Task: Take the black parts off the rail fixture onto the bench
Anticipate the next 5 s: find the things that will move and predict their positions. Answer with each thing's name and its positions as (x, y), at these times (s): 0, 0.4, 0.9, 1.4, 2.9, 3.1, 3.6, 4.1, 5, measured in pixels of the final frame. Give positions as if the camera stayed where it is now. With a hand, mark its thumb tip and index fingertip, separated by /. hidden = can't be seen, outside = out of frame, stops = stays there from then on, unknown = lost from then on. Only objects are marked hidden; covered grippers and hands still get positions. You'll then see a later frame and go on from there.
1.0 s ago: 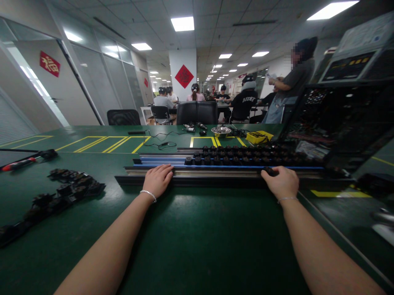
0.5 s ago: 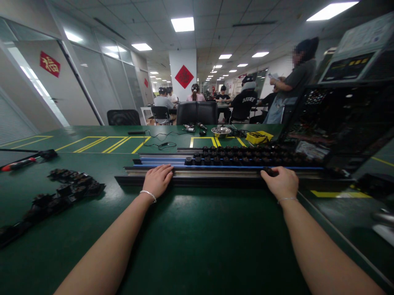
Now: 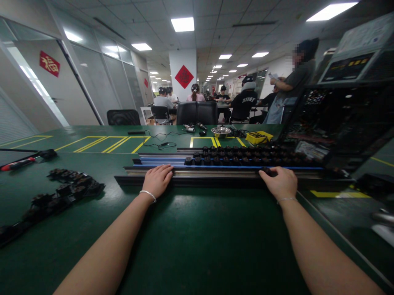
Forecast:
black plastic part: (270, 172) (270, 172) (268, 172) (267, 172) (265, 172) (263, 172) (262, 172) (259, 172) (255, 172)
right hand: (261, 171)/(269, 173) (261, 171)/(268, 173) (259, 170)/(265, 174) (258, 170)/(264, 173) (256, 171)/(263, 173) (254, 171)/(261, 173) (252, 171)/(260, 173) (252, 171)/(259, 173) (250, 171)/(255, 172)

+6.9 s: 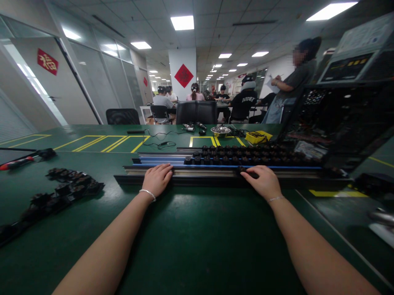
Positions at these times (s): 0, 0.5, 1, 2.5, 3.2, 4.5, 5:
black plastic part: (243, 170) (235, 171) (233, 170) (227, 171) (224, 171) (218, 172) (216, 172)
right hand: (242, 173)/(246, 173) (238, 175)/(240, 174) (237, 175)/(238, 175) (234, 178)/(231, 175) (232, 179)/(228, 175) (227, 183)/(222, 174) (226, 184)/(221, 174)

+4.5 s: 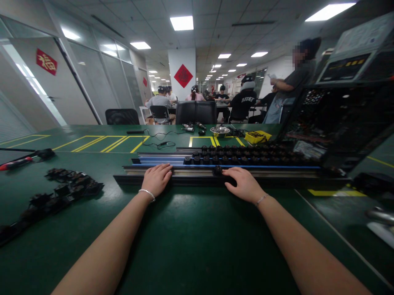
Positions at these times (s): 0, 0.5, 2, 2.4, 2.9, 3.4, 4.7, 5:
black plastic part: (217, 171) (215, 171) (210, 171) (208, 171) (206, 171) (204, 171) (193, 170) (189, 170)
left hand: (171, 172)/(173, 167) (170, 172)/(173, 167) (191, 186)/(192, 167) (202, 192)/(204, 168) (219, 191)/(215, 168) (212, 189)/(210, 170) (201, 189)/(199, 170) (198, 189)/(194, 170)
right hand: (227, 183)/(222, 174) (225, 184)/(221, 174) (219, 186)/(214, 174) stops

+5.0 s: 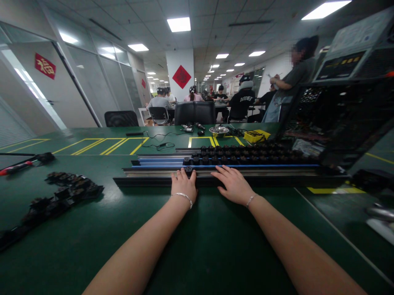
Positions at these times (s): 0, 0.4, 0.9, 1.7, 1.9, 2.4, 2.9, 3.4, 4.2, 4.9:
black plastic part: (188, 171) (185, 171) (181, 171) (178, 171) (177, 171) (172, 171) (167, 171) (164, 172) (155, 172) (150, 171)

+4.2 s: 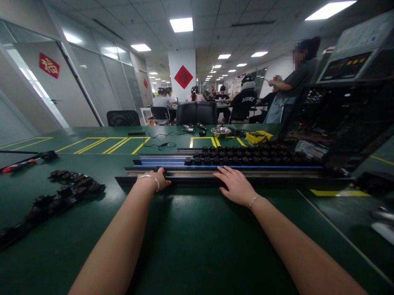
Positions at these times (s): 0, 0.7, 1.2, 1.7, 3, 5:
black plastic part: (156, 171) (152, 170) hidden hidden hidden (104, 178)
left hand: (171, 182)/(163, 172) (167, 180)/(159, 171) (165, 175)/(157, 173) (155, 170)/(148, 174) (138, 170)/(133, 174) (116, 169)/(113, 175)

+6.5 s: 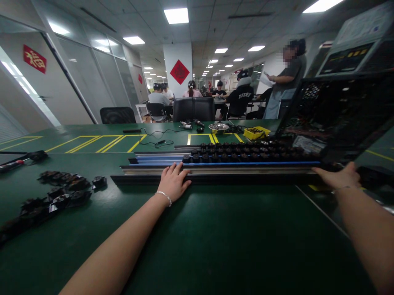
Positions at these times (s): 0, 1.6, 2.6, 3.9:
black plastic part: (332, 168) (320, 169) (303, 169) (284, 169)
right hand: (310, 167)/(348, 164) (307, 167)/(319, 168) (291, 167)/(300, 169) (274, 167)/(283, 171)

